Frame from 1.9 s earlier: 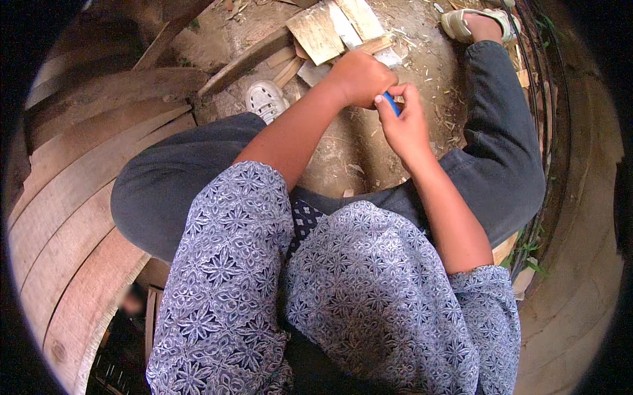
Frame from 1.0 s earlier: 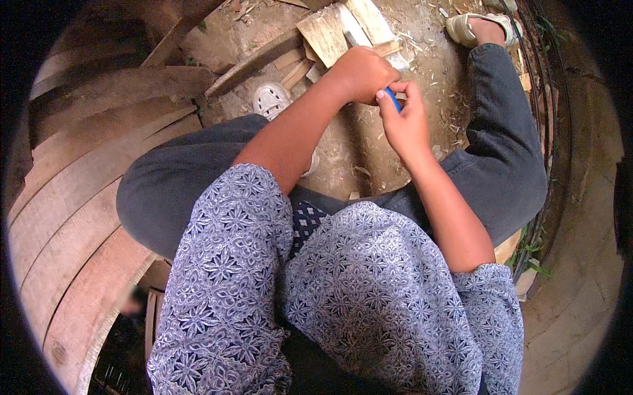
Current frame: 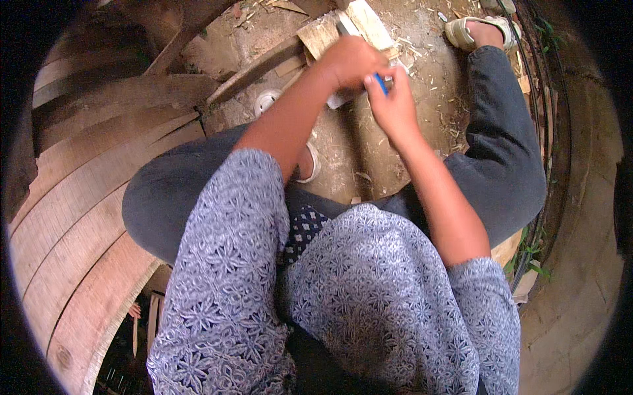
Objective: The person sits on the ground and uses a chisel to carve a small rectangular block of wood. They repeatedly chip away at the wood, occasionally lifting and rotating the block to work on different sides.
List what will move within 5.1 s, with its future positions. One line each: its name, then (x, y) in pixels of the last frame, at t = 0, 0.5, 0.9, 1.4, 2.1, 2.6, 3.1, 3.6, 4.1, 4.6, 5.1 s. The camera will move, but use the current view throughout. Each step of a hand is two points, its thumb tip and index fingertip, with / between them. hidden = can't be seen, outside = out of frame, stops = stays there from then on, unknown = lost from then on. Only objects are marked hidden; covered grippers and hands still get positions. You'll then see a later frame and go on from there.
blue-handled chisel: (380, 81) (386, 92) (382, 93) (382, 90) (385, 87) (372, 74) (388, 92) (395, 92) (386, 84) (384, 82) (388, 86)
left hand: (374, 77)/(372, 69) (388, 98)/(386, 85) (382, 93)/(380, 84) (380, 86)/(378, 78) (381, 90)/(380, 80) (368, 73)/(369, 63) (385, 94)/(386, 83) (390, 95)/(389, 84) (380, 84)/(381, 75) (375, 81)/(377, 70) (385, 88)/(384, 79)
right hand: (370, 87)/(381, 85) (385, 97)/(388, 91) (379, 97)/(383, 89) (379, 95)/(384, 89) (381, 92)/(384, 88) (367, 74)/(372, 67) (386, 95)/(390, 89) (394, 95)/(396, 91) (385, 85)/(387, 80) (378, 83)/(383, 78) (387, 89)/(388, 86)

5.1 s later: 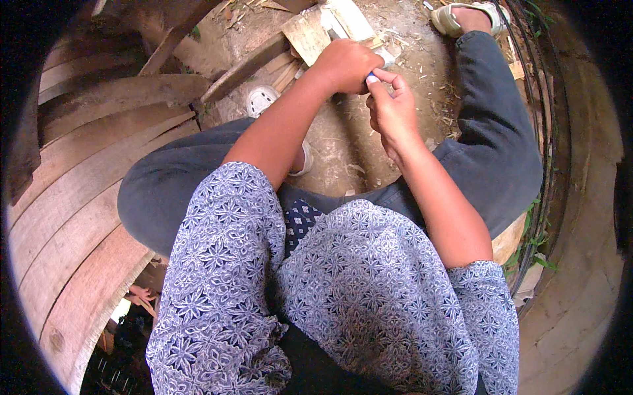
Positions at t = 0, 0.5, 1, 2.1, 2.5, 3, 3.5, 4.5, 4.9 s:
blue-handled chisel: (371, 75) (359, 58) (377, 74) (385, 80) (375, 72) (381, 77) (371, 63) (365, 44) (437, 33)
left hand: (369, 77)/(368, 69) (358, 63)/(360, 54) (375, 80)/(374, 70) (381, 84)/(380, 73) (367, 69)/(368, 61) (377, 80)/(376, 71) (369, 67)/(370, 58) (362, 49)/(366, 29) (337, 68)/(282, 32)
right hand: (368, 77)/(371, 75) (356, 62)/(361, 58) (373, 78)/(376, 75) (382, 82)/(384, 79) (369, 70)/(374, 67) (376, 79)/(380, 77) (370, 65)/(374, 62) (365, 50)/(367, 49) (429, 49)/(421, 51)

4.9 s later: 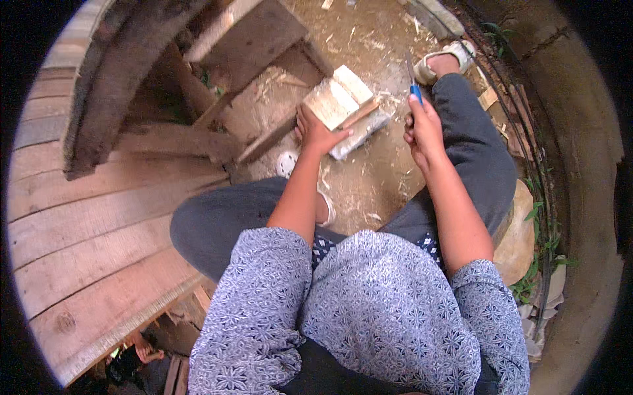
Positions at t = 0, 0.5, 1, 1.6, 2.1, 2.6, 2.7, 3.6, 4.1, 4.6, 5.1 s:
blue-handled chisel: (413, 84) (402, 85) (386, 94) (356, 125) (361, 110) (363, 107) (367, 109) (357, 114) (356, 120) stops
grooved pale wood block: (337, 98) (348, 103) (351, 110) (335, 112) (322, 124) (331, 112) (337, 115) (341, 111) (338, 114) stops
left hand: (347, 130)/(302, 103) (345, 120)/(306, 79) (344, 127)/(321, 74) (332, 135)/(303, 84) (306, 156)/(280, 104) (327, 151)/(296, 104) (332, 151)/(302, 105) (330, 103)/(328, 100) (324, 98)/(322, 97) (320, 94)/(318, 93) (329, 100)/(328, 97)
right hand: (410, 98)/(406, 102) (396, 98)/(391, 104) (381, 107)/(381, 104) (360, 140)/(362, 125) (361, 127)/(365, 122) (364, 122)/(367, 120) (366, 124)/(369, 122) (359, 132)/(362, 126) (358, 140)/(362, 140) stops

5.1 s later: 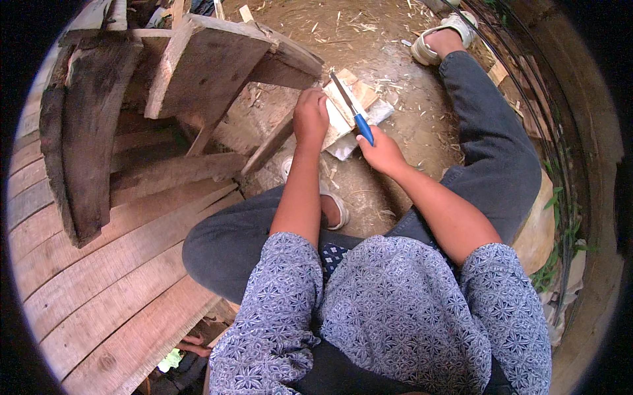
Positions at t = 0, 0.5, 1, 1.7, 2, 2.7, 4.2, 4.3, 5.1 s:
grooved pale wood block: (336, 114) (333, 114) (332, 105) (329, 101) (320, 102) stops
left hand: (326, 98)/(324, 94) (310, 100)/(299, 97) (342, 132)/(301, 98) (342, 119)/(303, 97) (359, 119)/(356, 107) (357, 104)/(352, 104) (372, 114)/(367, 112) stops
right hand: (360, 137)/(365, 135) (360, 134)/(367, 137) (364, 138)/(365, 125) (361, 124)/(360, 114) (361, 124)/(361, 114) (352, 114)/(352, 106) (366, 124)/(365, 117) stops

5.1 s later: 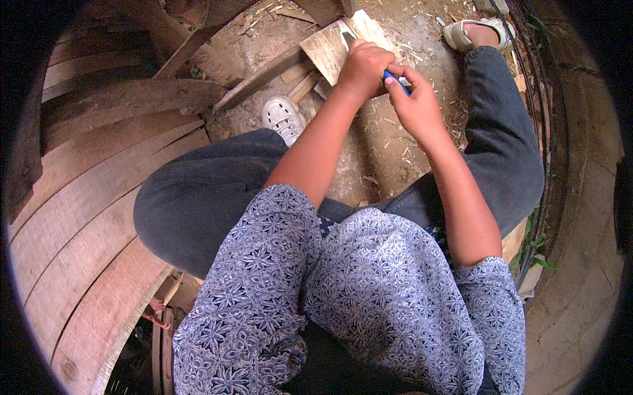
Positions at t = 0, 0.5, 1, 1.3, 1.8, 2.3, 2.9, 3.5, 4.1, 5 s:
blue-handled chisel: (387, 74) (392, 74) (391, 74) (384, 67) (388, 72) (380, 62) (377, 56) (380, 52) (380, 54) (389, 66)
left hand: (395, 70)/(389, 66) (402, 67)/(392, 67) (399, 68)/(392, 66) (392, 62)/(384, 59) (395, 65)/(388, 63) (388, 60)/(382, 57) (384, 51)/(380, 49) (387, 59)/(383, 54) (388, 53)/(383, 50) (391, 64)/(387, 61)
right hand: (388, 80)/(387, 73) (393, 80)/(392, 73) (392, 81)/(391, 72) (386, 72)/(386, 63) (390, 76)/(389, 67) (383, 69)/(382, 59) (380, 62)/(378, 54) (383, 62)/(382, 53) (382, 62)/(382, 53) (387, 71)/(388, 64)

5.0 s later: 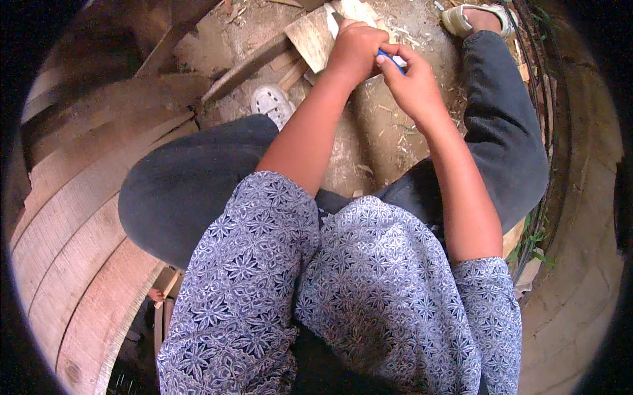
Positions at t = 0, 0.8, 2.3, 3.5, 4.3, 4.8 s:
blue-handled chisel: (381, 52) (383, 58) (382, 63) (374, 53) (376, 54) (407, 42)
left hand: (384, 50)/(379, 47) (386, 57)/(382, 52) (382, 57)/(380, 53) (374, 50)/(373, 43) (380, 52)/(376, 46) (345, 30)/(329, 18)
right hand: (378, 58)/(380, 50) (382, 62)/(383, 55) (373, 66)/(376, 59) (365, 50)/(370, 47) (367, 56)/(373, 51) (404, 56)/(410, 50)

